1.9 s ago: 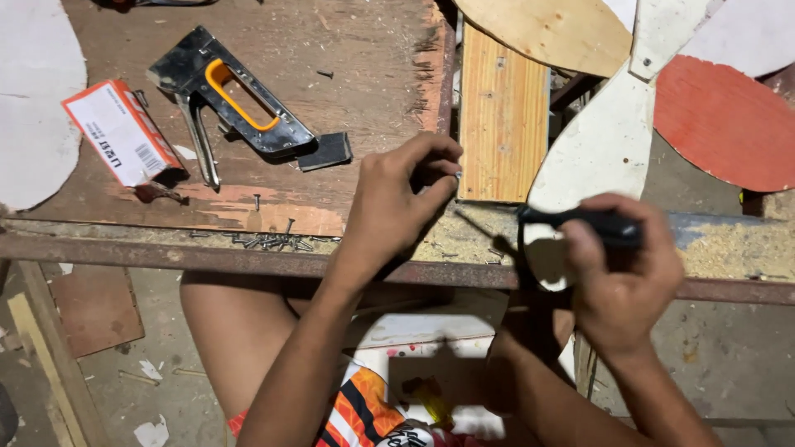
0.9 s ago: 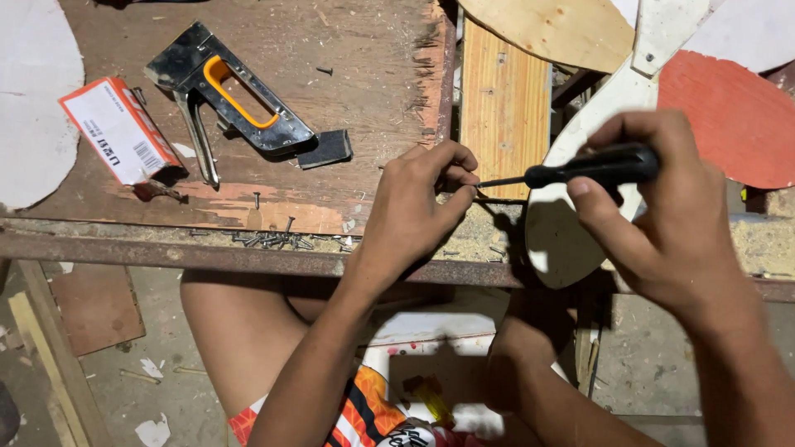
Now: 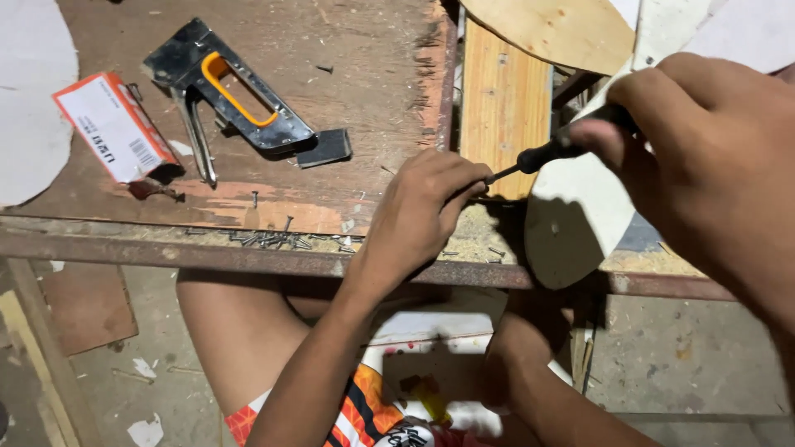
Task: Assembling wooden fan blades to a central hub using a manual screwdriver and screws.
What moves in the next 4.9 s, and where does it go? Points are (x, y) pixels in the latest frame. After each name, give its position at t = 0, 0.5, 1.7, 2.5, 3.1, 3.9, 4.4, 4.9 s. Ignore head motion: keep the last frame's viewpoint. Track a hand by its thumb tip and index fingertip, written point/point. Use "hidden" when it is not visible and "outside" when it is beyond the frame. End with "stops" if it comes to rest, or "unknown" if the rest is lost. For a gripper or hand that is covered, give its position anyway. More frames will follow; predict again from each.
left hand: (482, 187)/(489, 174) (488, 192)/(495, 173) (485, 212)/(497, 174) (491, 203)/(494, 175) (489, 202)/(494, 174) (491, 205)/(496, 179) (487, 199)/(499, 172) (495, 187)/(498, 168)
right hand: (571, 123)/(639, 127) (567, 171)/(553, 110) (540, 123)/(631, 173) (602, 147)/(592, 98) (602, 147)/(597, 103) (577, 104)/(644, 166) (559, 172)/(597, 126) (618, 154)/(579, 114)

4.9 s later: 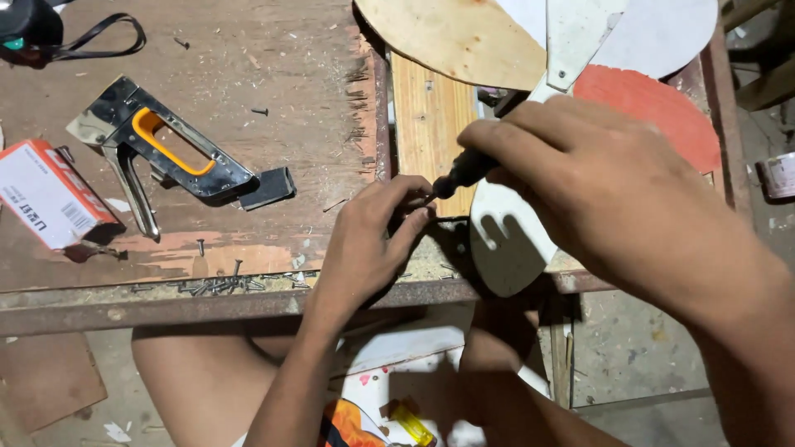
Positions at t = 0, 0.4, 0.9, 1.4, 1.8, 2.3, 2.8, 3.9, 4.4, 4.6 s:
black-handled screwdriver: (468, 169) (478, 178) (481, 175) (465, 175) (471, 169) (470, 185) (468, 177) (457, 172) (465, 172) (461, 177)
left hand: (429, 210)/(429, 191) (431, 211)/(431, 192) (438, 212)/(436, 198) (426, 209)/(431, 196) (425, 214)/(430, 198) (424, 215)/(430, 199) (425, 214)/(428, 196) (418, 221)/(425, 190) (424, 223)/(428, 196) (425, 222)/(428, 197)
right hand: (521, 173)/(479, 141) (456, 190)/(530, 162) (485, 138)/(575, 183) (525, 160)/(479, 145) (448, 152)/(533, 173) (466, 149)/(544, 174) (501, 184)/(480, 147) (494, 180)/(461, 137) (454, 168)/(526, 165) (486, 192)/(478, 145)

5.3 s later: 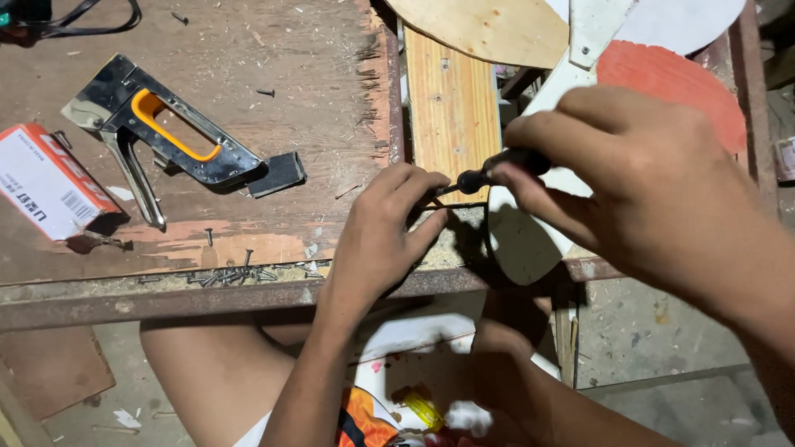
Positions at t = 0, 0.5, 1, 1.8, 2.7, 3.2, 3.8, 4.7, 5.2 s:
black-handled screwdriver: (491, 170) (499, 171) (482, 170) (480, 182) (480, 175) (481, 158) (487, 161) (496, 167) (463, 170)
left hand: (443, 212)/(447, 183) (444, 203)/(449, 183) (460, 205)/(464, 155) (480, 183)/(486, 142) (444, 195)/(474, 159) (456, 182)/(470, 141) (428, 198)/(454, 163) (502, 189)/(467, 180) (432, 194)/(453, 187)
right hand: (509, 167)/(528, 147) (510, 163)/(560, 164) (500, 180)/(479, 159) (508, 184)/(503, 154) (507, 171)/(523, 154) (500, 185)/(539, 140) (549, 206)/(481, 196) (492, 183)/(567, 158) (505, 189)/(489, 194)

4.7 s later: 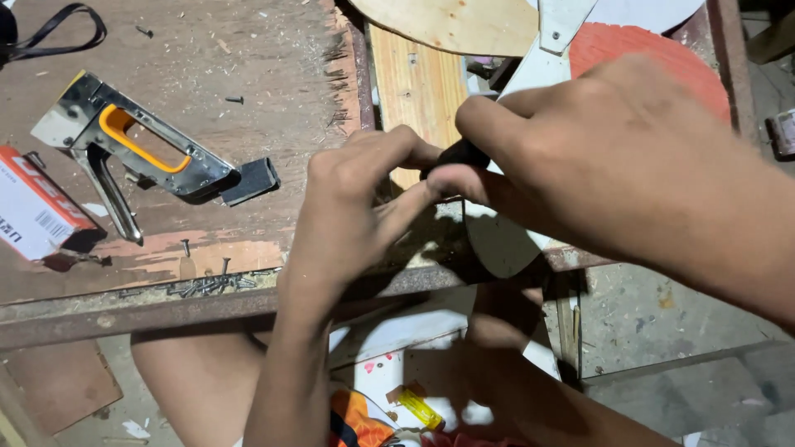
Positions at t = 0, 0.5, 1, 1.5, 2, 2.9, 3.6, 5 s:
black-handled screwdriver: (455, 158) (422, 163) (422, 170) (423, 177) hidden hidden hidden (448, 152)
left hand: (460, 180)/(426, 173) (397, 190)/(417, 182) (422, 169)/(450, 139) (463, 228)/(392, 189) (397, 197)/(412, 201) (379, 210)/(402, 194) (410, 189)/(429, 176) (427, 182)/(438, 170)
right hand: (453, 175)/(525, 144) (463, 180)/(446, 186) (468, 199)/(417, 162) (413, 199)/(481, 145) (443, 159)/(455, 193) (481, 268)/(425, 222) (471, 204)/(423, 177) (449, 180)/(433, 116)

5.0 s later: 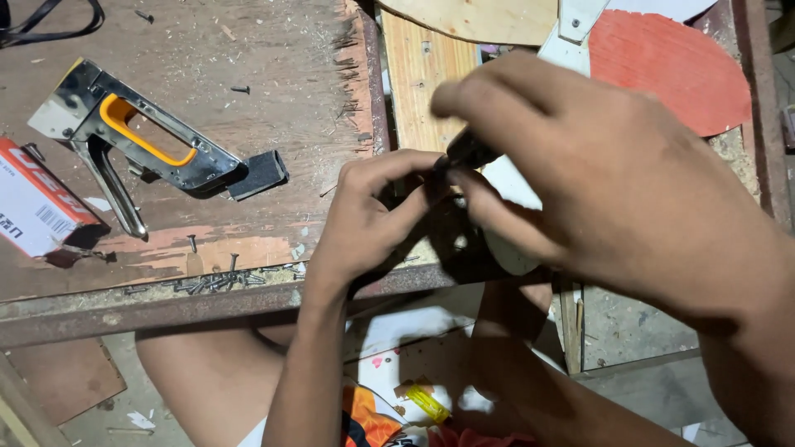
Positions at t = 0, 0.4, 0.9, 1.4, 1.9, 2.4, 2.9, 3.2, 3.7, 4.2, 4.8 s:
black-handled screwdriver: (466, 149) (482, 141) (491, 172) (500, 173) (497, 151) (482, 148) (490, 145) (495, 150) (496, 134) (487, 133) (483, 132)
left hand: (440, 179)/(451, 167) (421, 186)/(446, 160) (418, 188)/(440, 170) (423, 183)/(438, 172) (424, 183)/(435, 164) (427, 186)/(435, 166) (427, 185)/(434, 172) (435, 187)/(439, 171) (431, 188)/(436, 158) (430, 182)/(443, 159) (417, 180)/(425, 180)
right hand: (466, 179)/(450, 111) (479, 146)/(487, 118) (493, 164)/(511, 156) (510, 157)/(522, 155) (505, 163)/(522, 117) (486, 171)/(488, 100) (500, 171)/(490, 100) (473, 170)/(494, 135) (514, 155)/(511, 65) (467, 139)/(532, 136) (489, 151)/(501, 79)

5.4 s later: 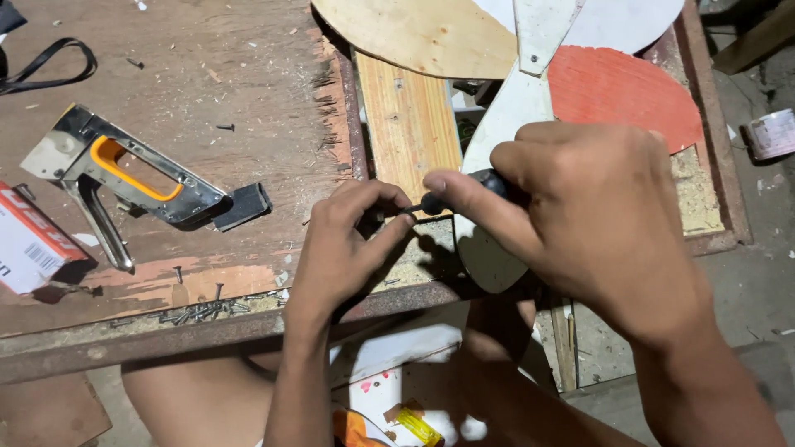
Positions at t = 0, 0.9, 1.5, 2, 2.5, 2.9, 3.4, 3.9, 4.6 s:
black-handled screwdriver: (462, 191) (450, 188) (394, 245) (371, 298) (397, 279) (398, 284) (393, 282) stops
left hand: (409, 218)/(409, 205) (404, 220)/(414, 204) (408, 217)/(391, 223) (385, 222)/(388, 223) (384, 196)/(370, 173) (284, 252)/(282, 237) (302, 262)/(301, 246) (325, 220)/(324, 200) (204, 122)/(201, 83)
right hand: (435, 179)/(552, 211) (453, 202)/(500, 178) (442, 247)/(430, 176) (363, 282)/(373, 222) (395, 274)/(385, 240) (393, 278)/(383, 262) (390, 278)/(380, 258) (399, 282)/(379, 246) (393, 288)/(377, 251)

